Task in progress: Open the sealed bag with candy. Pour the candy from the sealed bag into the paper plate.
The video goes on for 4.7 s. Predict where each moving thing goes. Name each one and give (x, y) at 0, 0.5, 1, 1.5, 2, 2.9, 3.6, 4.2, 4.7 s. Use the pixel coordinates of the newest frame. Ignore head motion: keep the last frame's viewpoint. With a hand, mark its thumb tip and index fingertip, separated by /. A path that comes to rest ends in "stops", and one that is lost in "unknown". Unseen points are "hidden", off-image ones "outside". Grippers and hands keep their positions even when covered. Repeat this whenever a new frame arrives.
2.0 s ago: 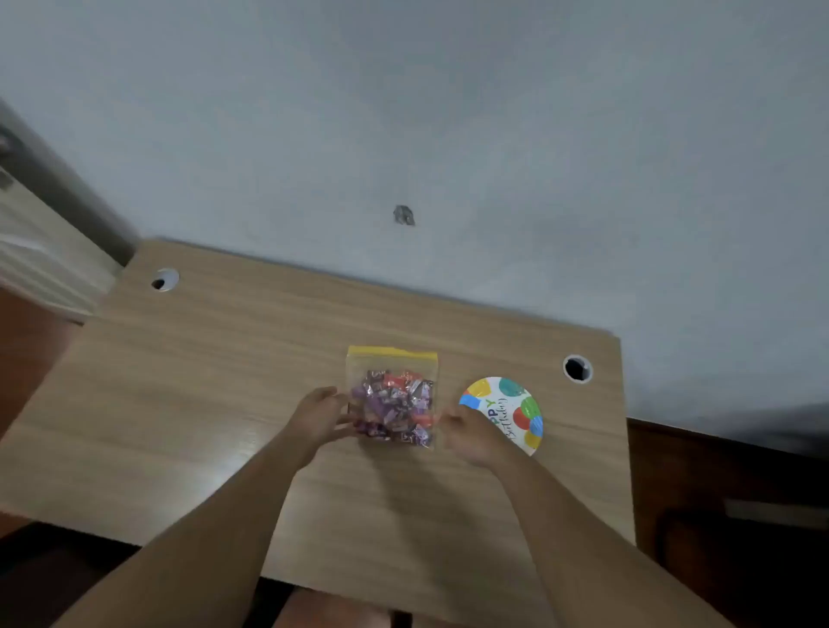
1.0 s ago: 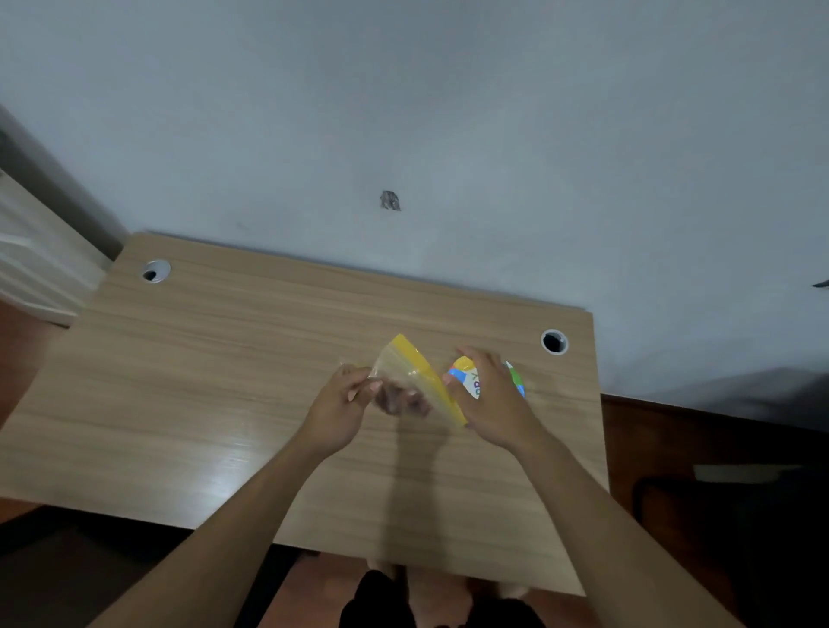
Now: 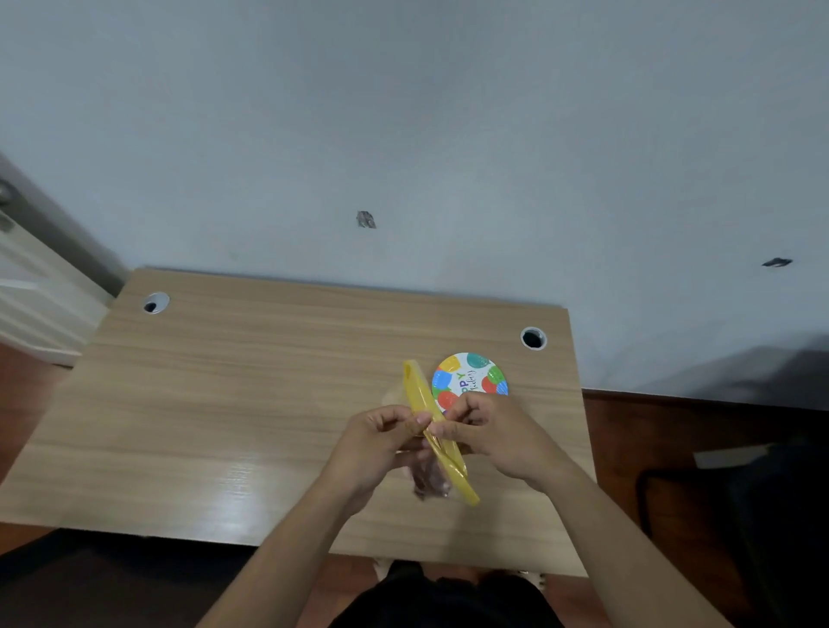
clear zip bag with yellow seal: (434, 438) (432, 416) (429, 403) (471, 411) (490, 399) (476, 418) (471, 428) stops
pile of wrapped candies: (429, 470) (437, 440) (431, 401) (479, 403) (482, 425) (474, 446) (471, 446) (471, 430) (474, 398)
left hand: (428, 417)/(429, 433) (418, 411)/(424, 426) (375, 413)/(376, 423) (388, 411)/(408, 361) (462, 388)/(476, 388) (468, 383)/(453, 386) (462, 403)/(468, 411) (458, 412)/(465, 428) (458, 413)/(462, 424)
right hand: (432, 433)/(450, 431) (439, 405)/(451, 413) (483, 368)/(488, 370) (488, 359)/(496, 360) (520, 339)/(515, 348) (492, 414)/(488, 414) (492, 427)/(486, 438) (492, 429)/(489, 443) (496, 429)/(493, 441)

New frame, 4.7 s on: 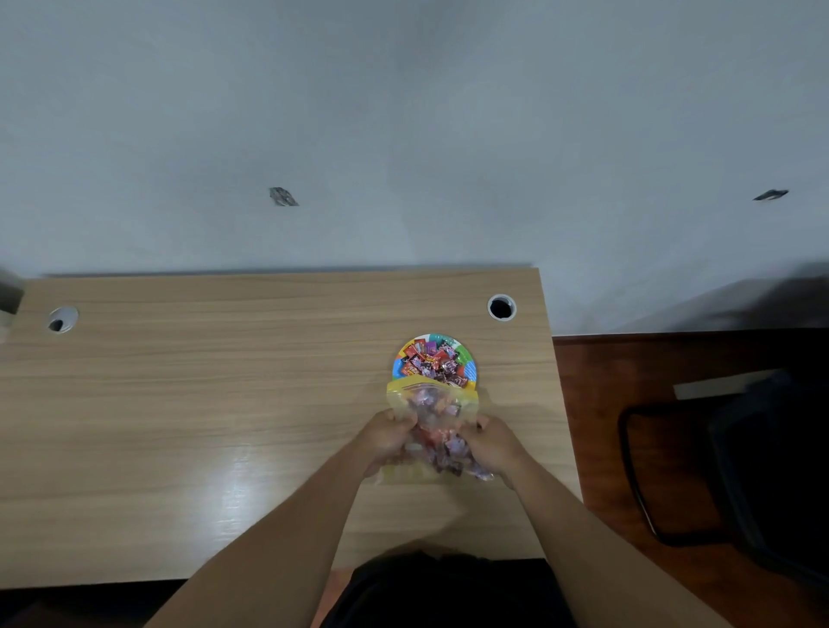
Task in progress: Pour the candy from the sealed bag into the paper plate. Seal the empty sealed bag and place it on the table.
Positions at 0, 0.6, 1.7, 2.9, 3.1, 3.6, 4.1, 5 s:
clear zip bag with yellow seal: (433, 429) (433, 429) (431, 422) (393, 390) (361, 402) (332, 418) (316, 416) (319, 434)
pile of wrapped candies: (435, 395) (436, 375) stops
left hand: (419, 414)/(424, 425) (420, 418)/(421, 426) (414, 414)/(412, 411) (330, 401)/(336, 395) (326, 412)/(329, 397) (291, 423)/(291, 427) (254, 420)/(247, 432) (229, 435)/(228, 449)
right hand: (462, 426)/(460, 438) (469, 428)/(467, 441) (461, 422)/(458, 416) (398, 406)/(408, 357) (330, 430)/(341, 399) (295, 435)/(317, 439) (286, 440)/(319, 433) (319, 468)/(365, 451)

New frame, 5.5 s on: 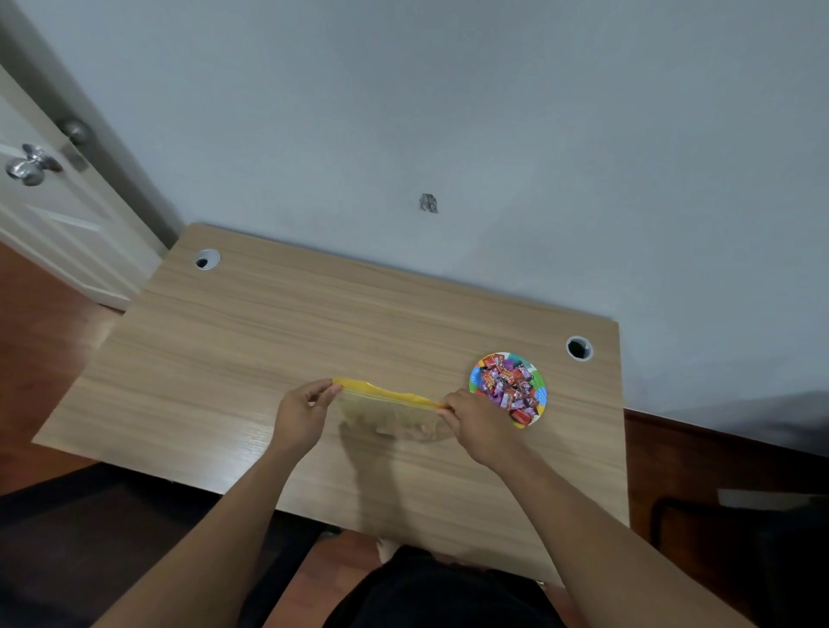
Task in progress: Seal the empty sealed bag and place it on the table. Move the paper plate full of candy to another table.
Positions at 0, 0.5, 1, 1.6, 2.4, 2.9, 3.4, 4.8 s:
clear zip bag with yellow seal: (392, 412) (401, 383) (401, 383) (401, 383) (401, 383) (401, 383) (401, 383) hidden
colorful birthday paper plate: (508, 390) (508, 390) (508, 390) (515, 387) (543, 412) (638, 535) outside outside
pile of wrapped candies: (508, 390) (508, 390) (508, 390) (514, 388) (541, 412) (634, 532) outside outside
left hand: (339, 387)/(341, 385) (393, 378)/(398, 371) (504, 427)/(464, 391) (479, 384)/(472, 389) (491, 398)/(491, 403) (568, 484)/(570, 495) outside outside
right hand: (439, 407)/(443, 409) (538, 399)/(533, 401) (547, 409)/(544, 413) (544, 406)/(543, 406) (582, 442)/(581, 443) (682, 581)/(679, 584) outside outside

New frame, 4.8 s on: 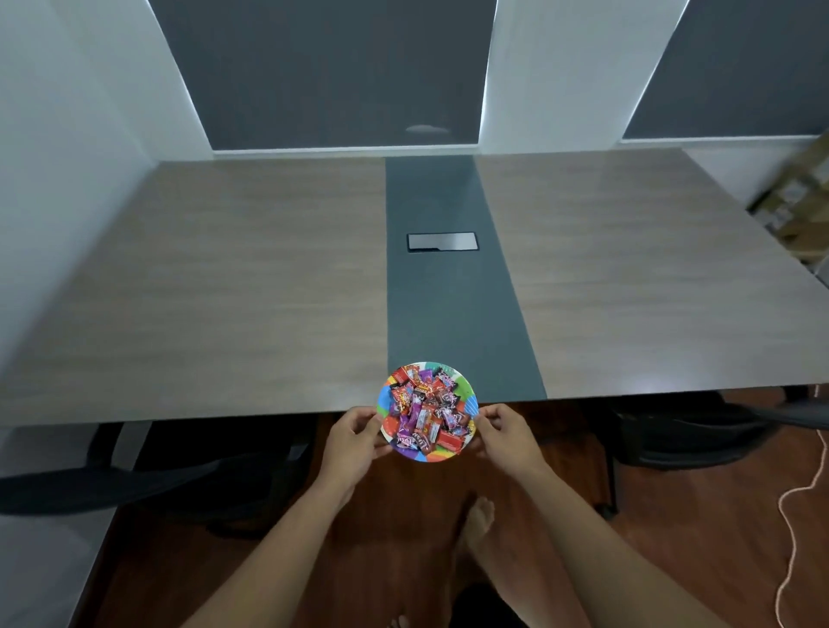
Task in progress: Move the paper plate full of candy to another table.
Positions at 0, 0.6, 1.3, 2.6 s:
colorful birthday paper plate: (427, 412) (454, 298) (446, 237) (444, 240)
pile of wrapped candies: (426, 412) (454, 298) (446, 237) (444, 240)
left hand: (381, 415)/(385, 414) (421, 302)/(422, 306) (417, 242)/(418, 244) (413, 239)/(414, 245)
right hand: (477, 415)/(476, 422) (493, 301)/(492, 307) (474, 242)/(474, 244) (473, 240)/(472, 245)

